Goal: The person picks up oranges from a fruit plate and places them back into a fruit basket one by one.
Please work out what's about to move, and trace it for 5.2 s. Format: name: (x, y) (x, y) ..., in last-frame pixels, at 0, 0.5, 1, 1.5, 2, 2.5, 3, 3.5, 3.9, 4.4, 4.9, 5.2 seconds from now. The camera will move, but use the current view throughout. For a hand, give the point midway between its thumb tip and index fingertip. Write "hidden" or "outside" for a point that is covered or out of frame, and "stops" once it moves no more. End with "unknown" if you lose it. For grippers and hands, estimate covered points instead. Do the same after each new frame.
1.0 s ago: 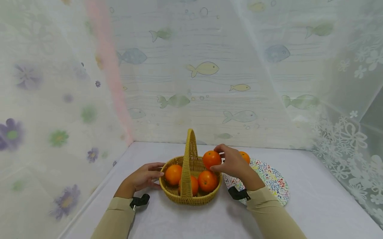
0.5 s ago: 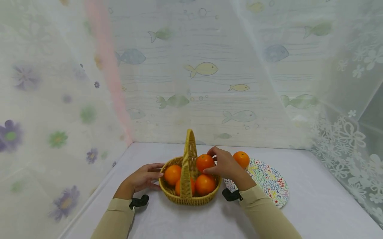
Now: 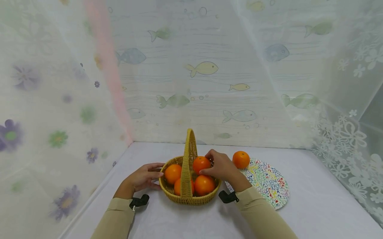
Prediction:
right hand: (201, 166) (201, 166) (201, 167) (202, 166) (211, 161) (225, 155) (239, 150) (242, 152) (242, 154) (241, 156) stops

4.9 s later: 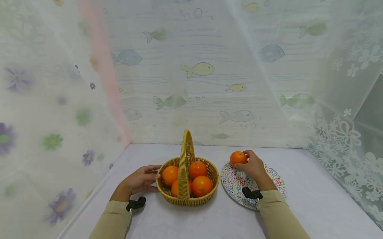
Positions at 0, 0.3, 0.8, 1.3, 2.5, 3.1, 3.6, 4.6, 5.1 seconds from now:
orange: (238, 160) (238, 160) (238, 161) (238, 158) (229, 153) (216, 159) (210, 165) (209, 165) hidden
right hand: (238, 158) (238, 158) (237, 160) (236, 157) (226, 152) (213, 159) (207, 165) (206, 167) unknown

